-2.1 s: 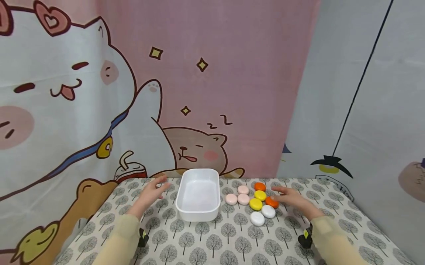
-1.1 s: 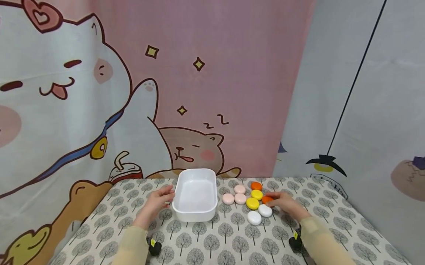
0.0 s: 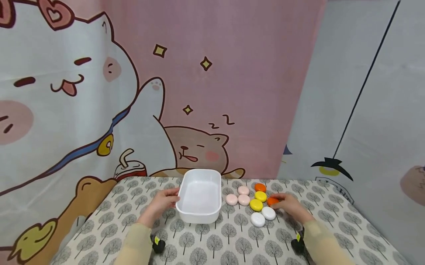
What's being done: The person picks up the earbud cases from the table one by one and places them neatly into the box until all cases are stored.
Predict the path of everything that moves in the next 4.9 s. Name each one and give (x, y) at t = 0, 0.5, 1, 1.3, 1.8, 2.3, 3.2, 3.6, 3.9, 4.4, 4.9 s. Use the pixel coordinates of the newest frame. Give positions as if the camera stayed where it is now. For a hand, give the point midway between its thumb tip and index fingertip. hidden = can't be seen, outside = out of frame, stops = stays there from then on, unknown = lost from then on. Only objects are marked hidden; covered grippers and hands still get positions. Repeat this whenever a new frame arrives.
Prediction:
orange earbud case: (273, 202) (275, 199) (273, 191) (270, 184) (266, 178) (258, 173) (244, 168) (238, 167) (236, 166) (225, 167) (219, 167)
right hand: (276, 202) (277, 199) (276, 192) (273, 185) (268, 180) (260, 174) (246, 169) (240, 168) (239, 168) (227, 169) (222, 168)

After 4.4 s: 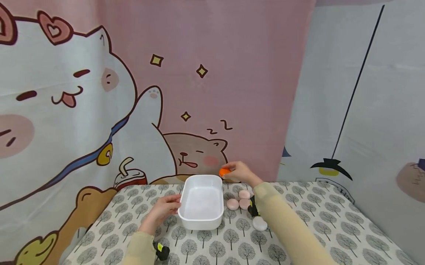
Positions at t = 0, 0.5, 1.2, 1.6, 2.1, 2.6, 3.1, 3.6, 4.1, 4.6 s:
orange earbud case: (224, 172) (219, 171) (212, 172) (207, 172) (201, 174) (199, 176) (198, 180) (198, 183) (197, 187) (195, 191)
right hand: (227, 173) (222, 172) (215, 172) (210, 172) (205, 175) (202, 177) (201, 182) (201, 185) (201, 188) (200, 189)

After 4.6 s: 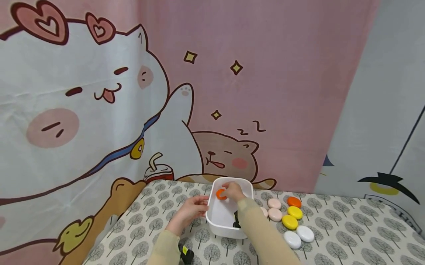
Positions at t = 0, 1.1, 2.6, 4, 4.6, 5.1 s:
right hand: (226, 192) (244, 176) (305, 222) (308, 232) (309, 233) (310, 228)

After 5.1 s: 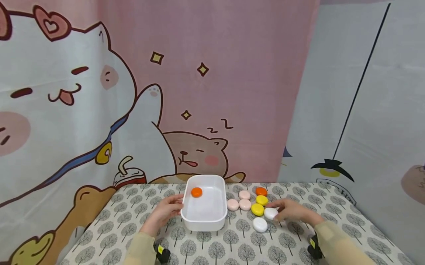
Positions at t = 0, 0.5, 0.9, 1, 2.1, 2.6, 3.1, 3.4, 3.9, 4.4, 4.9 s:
white earbud case: (271, 213) (269, 202) (262, 192) (260, 191) (245, 186) (231, 183) (223, 181) (218, 180) (209, 181) (203, 182) (198, 183)
right hand: (275, 214) (272, 203) (266, 194) (264, 193) (249, 187) (235, 184) (226, 182) (221, 182) (212, 181) (206, 184) (202, 184)

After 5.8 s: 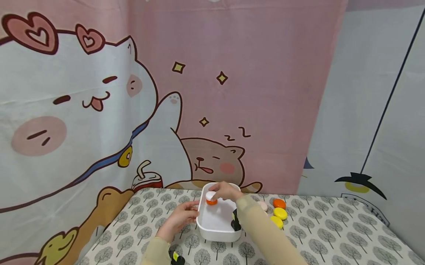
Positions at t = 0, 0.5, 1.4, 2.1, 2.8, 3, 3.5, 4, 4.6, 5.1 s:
white earbud case: (211, 196) (210, 201) (211, 208) stops
right hand: (214, 197) (213, 199) (222, 184) (256, 181) (279, 200) (282, 210) (286, 231) (285, 236) (283, 240) (283, 239)

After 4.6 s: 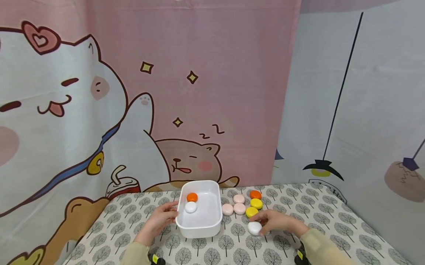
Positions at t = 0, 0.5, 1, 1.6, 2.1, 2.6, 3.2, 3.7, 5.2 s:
white earbud case: (255, 227) (255, 227) (254, 219) (252, 209) (250, 203) (248, 195) (246, 191) (246, 190) (213, 186)
right hand: (259, 229) (259, 228) (259, 219) (256, 209) (255, 203) (253, 196) (251, 192) (250, 191) (216, 187)

